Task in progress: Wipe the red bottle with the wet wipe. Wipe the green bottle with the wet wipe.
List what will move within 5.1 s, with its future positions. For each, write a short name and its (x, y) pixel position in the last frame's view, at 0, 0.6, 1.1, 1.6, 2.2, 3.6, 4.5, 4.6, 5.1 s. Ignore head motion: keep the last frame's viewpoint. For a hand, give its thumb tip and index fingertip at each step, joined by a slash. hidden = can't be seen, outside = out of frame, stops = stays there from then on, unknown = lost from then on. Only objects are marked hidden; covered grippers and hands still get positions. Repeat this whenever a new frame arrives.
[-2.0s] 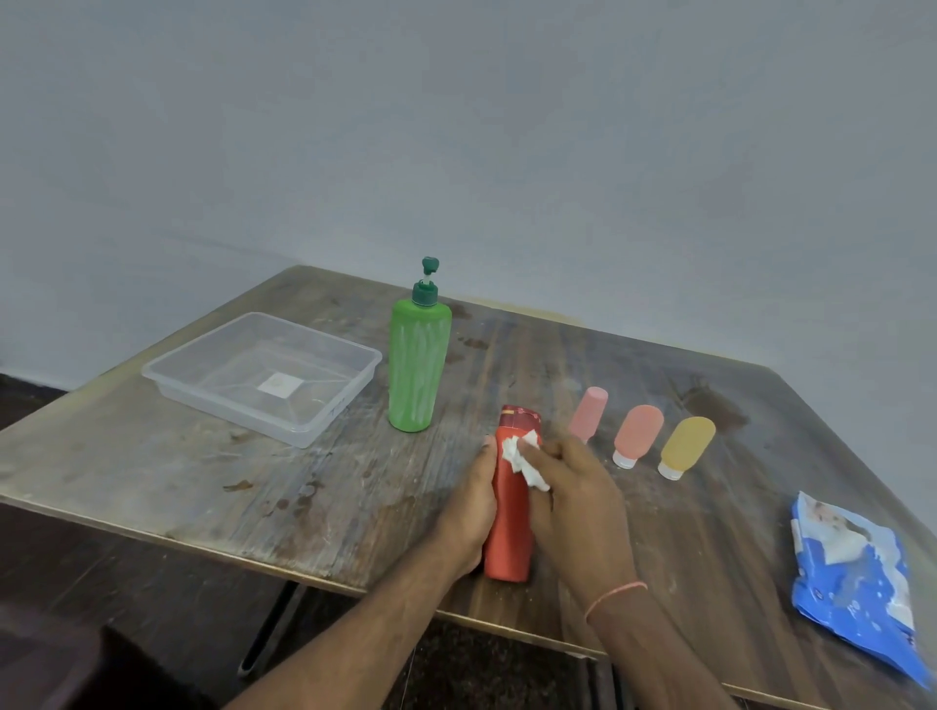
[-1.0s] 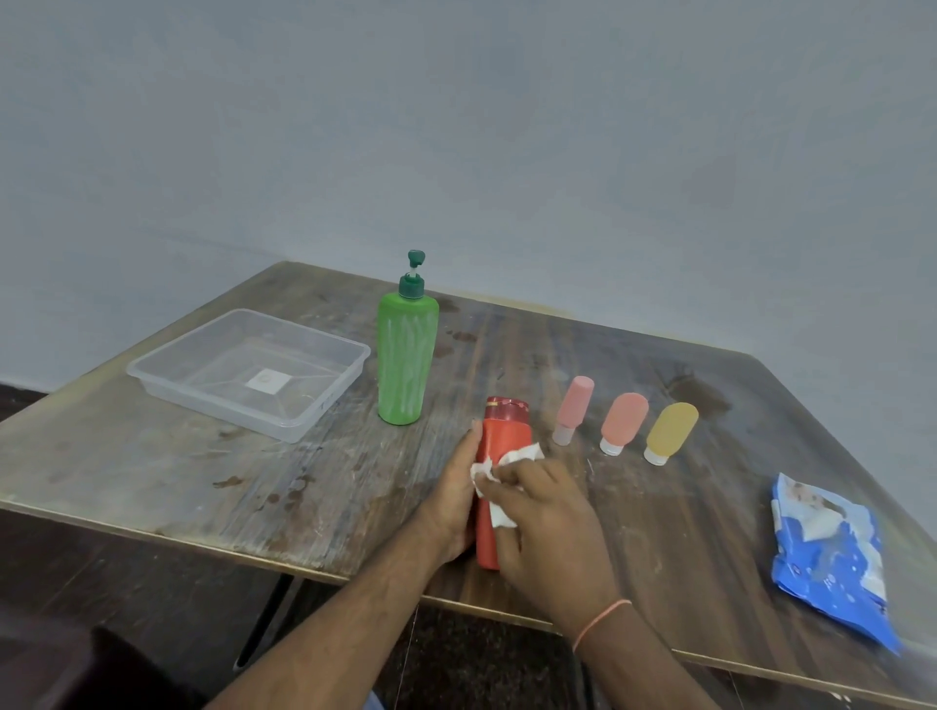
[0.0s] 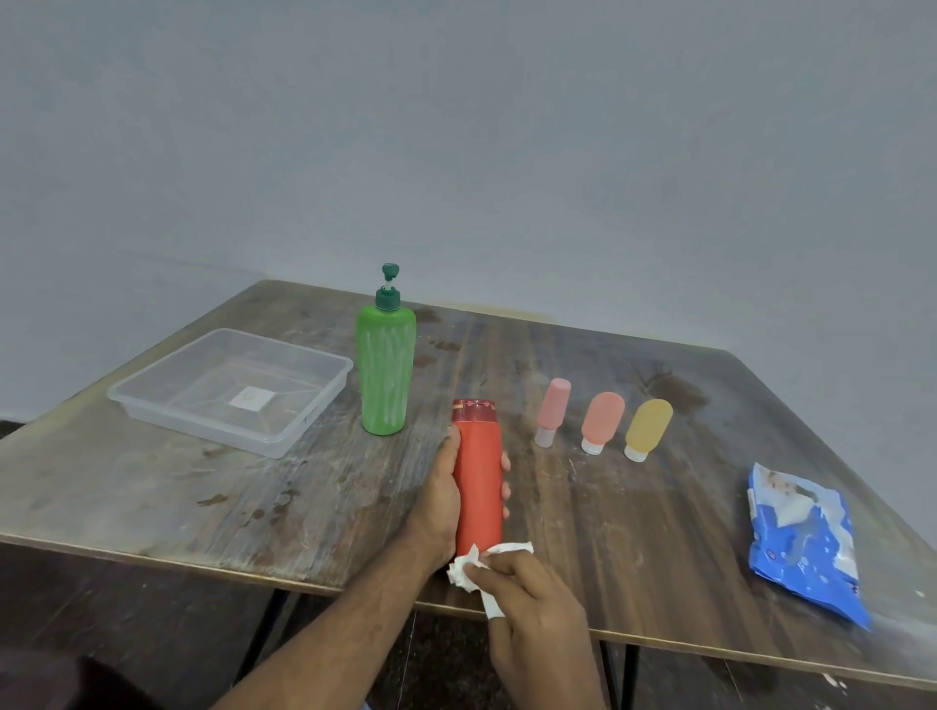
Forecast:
red bottle: (477, 480) (483, 488) (504, 401) (516, 386) stops
green pump bottle: (385, 365) (385, 365) (385, 365) (385, 365) (385, 365) (435, 435) (454, 467) stops
white wet wipe: (477, 567) (580, 537) (574, 541) (577, 536) (577, 536) (577, 534) (519, 526) stops
left hand: (460, 427)/(511, 462) (477, 455)/(492, 447) (490, 385)/(496, 370) (502, 373)/(509, 359) (503, 378)/(509, 357) (457, 430)/(458, 408) (410, 413)/(495, 428) stops
right hand: (496, 591)/(471, 570) (578, 553)/(575, 538) (574, 553)/(574, 539) (574, 550)/(575, 535) (573, 547)/(575, 533) (579, 543)/(572, 531) (509, 531)/(502, 515) (514, 540)/(507, 523) (513, 534)/(503, 514)

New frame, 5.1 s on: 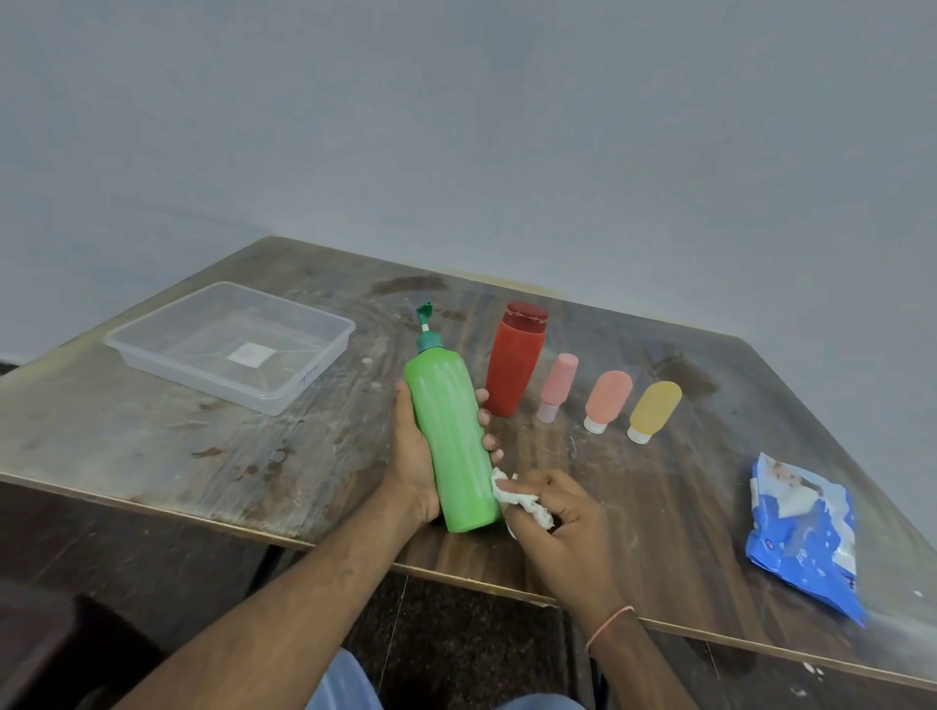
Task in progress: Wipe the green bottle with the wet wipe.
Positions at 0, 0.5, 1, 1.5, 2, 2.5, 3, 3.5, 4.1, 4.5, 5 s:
white wet wipe: (518, 501) (502, 531) (477, 518) (449, 530) (454, 528) (446, 526) (479, 496) (483, 513) (512, 487) (515, 493) (515, 474)
left hand: (408, 378)/(494, 397) (406, 381)/(491, 400) (403, 383)/(489, 402) (402, 385)/(485, 403) (408, 387)/(488, 405) (415, 386)/(494, 408) (412, 390)/(495, 410) (415, 388)/(499, 412) stops
right hand: (509, 506)/(500, 486) (489, 531)/(482, 505) (480, 530)/(466, 503) (464, 546)/(446, 510) (458, 540)/(453, 524) (451, 539)/(453, 528) (480, 511)/(465, 486) (477, 524)/(461, 498) (509, 496)/(491, 475) (509, 497)/(499, 475) (515, 482)/(497, 456)

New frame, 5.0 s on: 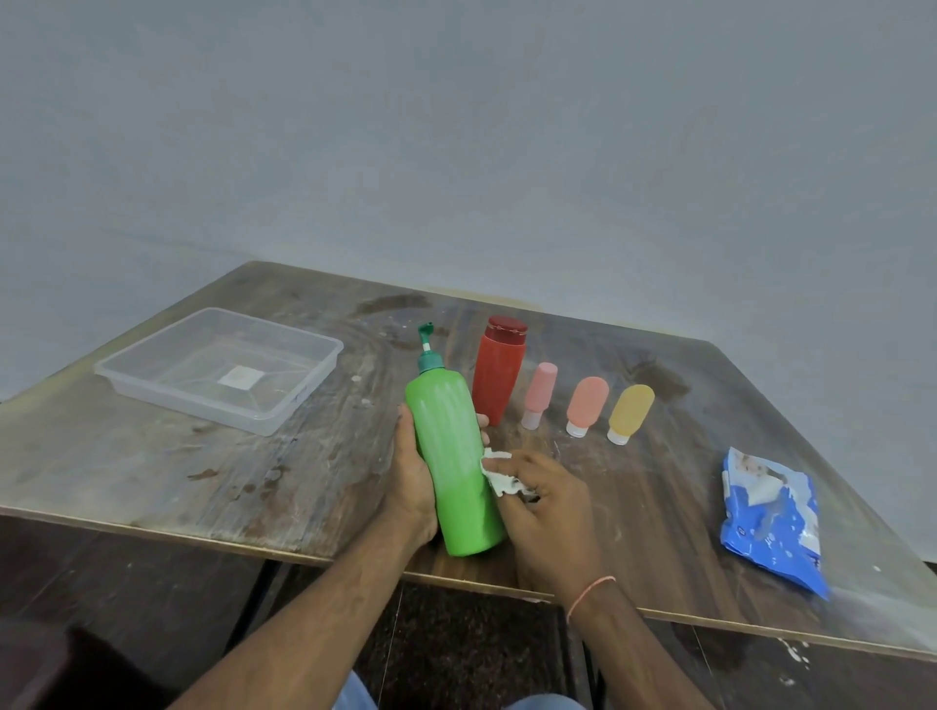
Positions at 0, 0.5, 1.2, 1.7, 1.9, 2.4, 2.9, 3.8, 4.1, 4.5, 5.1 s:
green pump bottle: (454, 455) (446, 450) (454, 436) (458, 438) (456, 435) (458, 433) (454, 439) (445, 457) (447, 459) (460, 464) (463, 464)
white wet wipe: (502, 477) (477, 484) (454, 474) (458, 483) (455, 466) (464, 462) (454, 469) (471, 444) (476, 460) (503, 485) (505, 457)
left hand: (410, 404)/(488, 422) (404, 402)/(485, 425) (417, 406)/(486, 431) (425, 406)/(488, 429) stops
right hand: (503, 484)/(485, 461) (481, 503)/(458, 483) (466, 511)/(439, 493) (470, 514)/(447, 504) (470, 497)/(442, 483) (477, 494)/(451, 484) (461, 498)/(435, 492) (489, 477)/(460, 458) (486, 487)/(465, 469) (507, 505)/(485, 477) (499, 464)/(486, 435)

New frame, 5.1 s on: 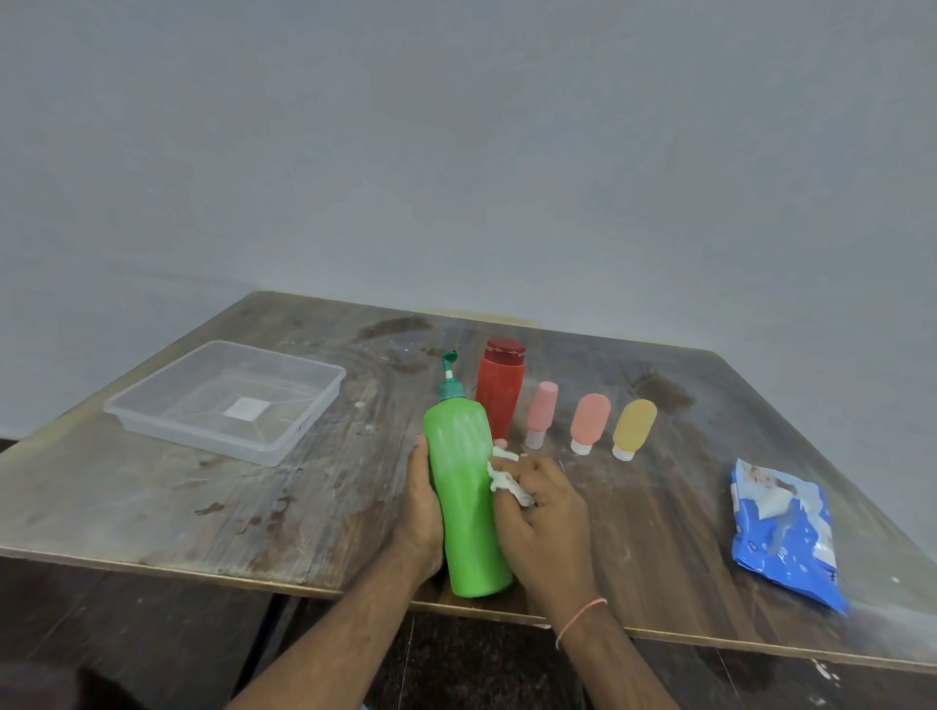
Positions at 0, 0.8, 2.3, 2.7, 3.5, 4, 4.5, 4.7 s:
green pump bottle: (467, 489) (469, 490) (474, 491) (473, 490) (480, 490) (475, 469) (472, 480) (474, 494)
white wet wipe: (508, 480) (499, 458) (487, 416) (478, 418) (473, 411) (473, 502) (469, 520) (471, 447)
left hand: (427, 439)/(496, 450) (427, 442)/(490, 449) (433, 441)/(493, 454) (438, 440)/(494, 453) (449, 439)/(499, 458) (434, 434)/(505, 473) (446, 432)/(499, 466) (448, 440)/(500, 452)
right hand: (502, 488)/(488, 459) (495, 466)/(509, 447) (485, 426)/(489, 407) (479, 437)/(475, 418) (479, 430)/(473, 411) (481, 535)/(467, 519) (487, 548)/(469, 536) (482, 469)/(471, 455)

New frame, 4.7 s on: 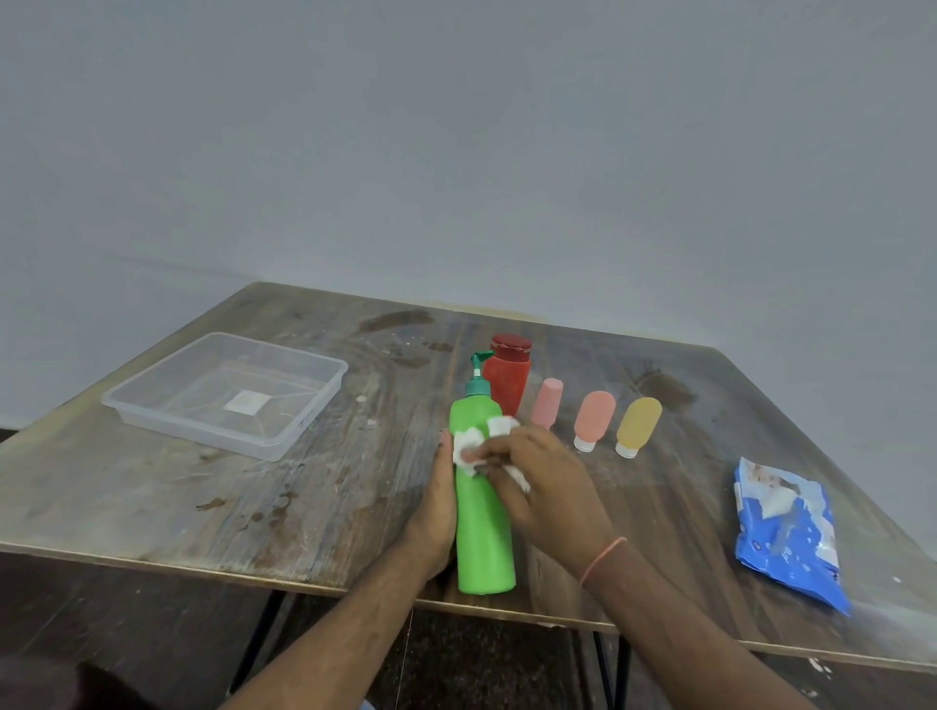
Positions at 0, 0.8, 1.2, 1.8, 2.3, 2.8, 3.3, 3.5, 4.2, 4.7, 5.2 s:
green pump bottle: (479, 492) (474, 484) (477, 485) (455, 483) (434, 454) (436, 454) (428, 455) (428, 454) (434, 454) (437, 453) (443, 451)
white wet wipe: (477, 445) (505, 486) (507, 573) (552, 501) (509, 511) (504, 512) (497, 517) (504, 511) (487, 524) (481, 536) (468, 529)
left hand: (453, 437)/(505, 450) (445, 428)/(507, 455) (449, 433)/(510, 467) (451, 437)/(467, 449) (395, 409)/(433, 402) (385, 412)/(459, 415) (384, 412)/(456, 414) (384, 412)/(458, 414) (386, 416)/(461, 422) (387, 420)/(469, 434) (402, 416)/(478, 446)
right hand: (488, 468)/(478, 453) (505, 508)/(516, 489) (501, 597)/(516, 578) (559, 517)/(549, 481) (507, 513)/(504, 500) (495, 517)/(495, 505) (486, 524)/(490, 523) (492, 511)/(491, 513) (479, 532)/(476, 521) (473, 535)/(467, 529) (454, 531)/(454, 526)

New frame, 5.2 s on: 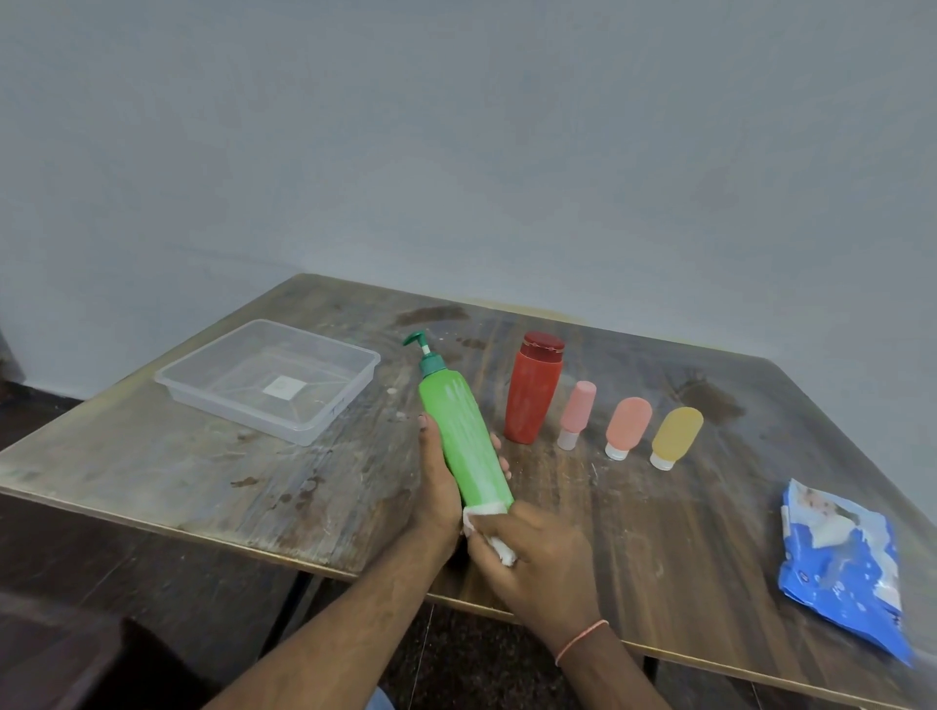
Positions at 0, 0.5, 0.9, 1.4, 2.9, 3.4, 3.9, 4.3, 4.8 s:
white wet wipe: (488, 528) (508, 526) (519, 528) (528, 518) (497, 526) (476, 530) (484, 492) (503, 500) (491, 513)
left hand: (427, 410)/(503, 446) (424, 415)/(500, 439) (428, 415)/(494, 433) (436, 416)/(509, 440) (449, 416)/(512, 448) stops
right hand: (474, 529)/(473, 525) (496, 520)/(502, 527) (503, 526)/(510, 536) (508, 504)/(512, 516) (478, 531)/(477, 523) (480, 557)/(462, 543) (488, 513)/(478, 501) (499, 512)/(492, 500) (488, 517)/(482, 512)

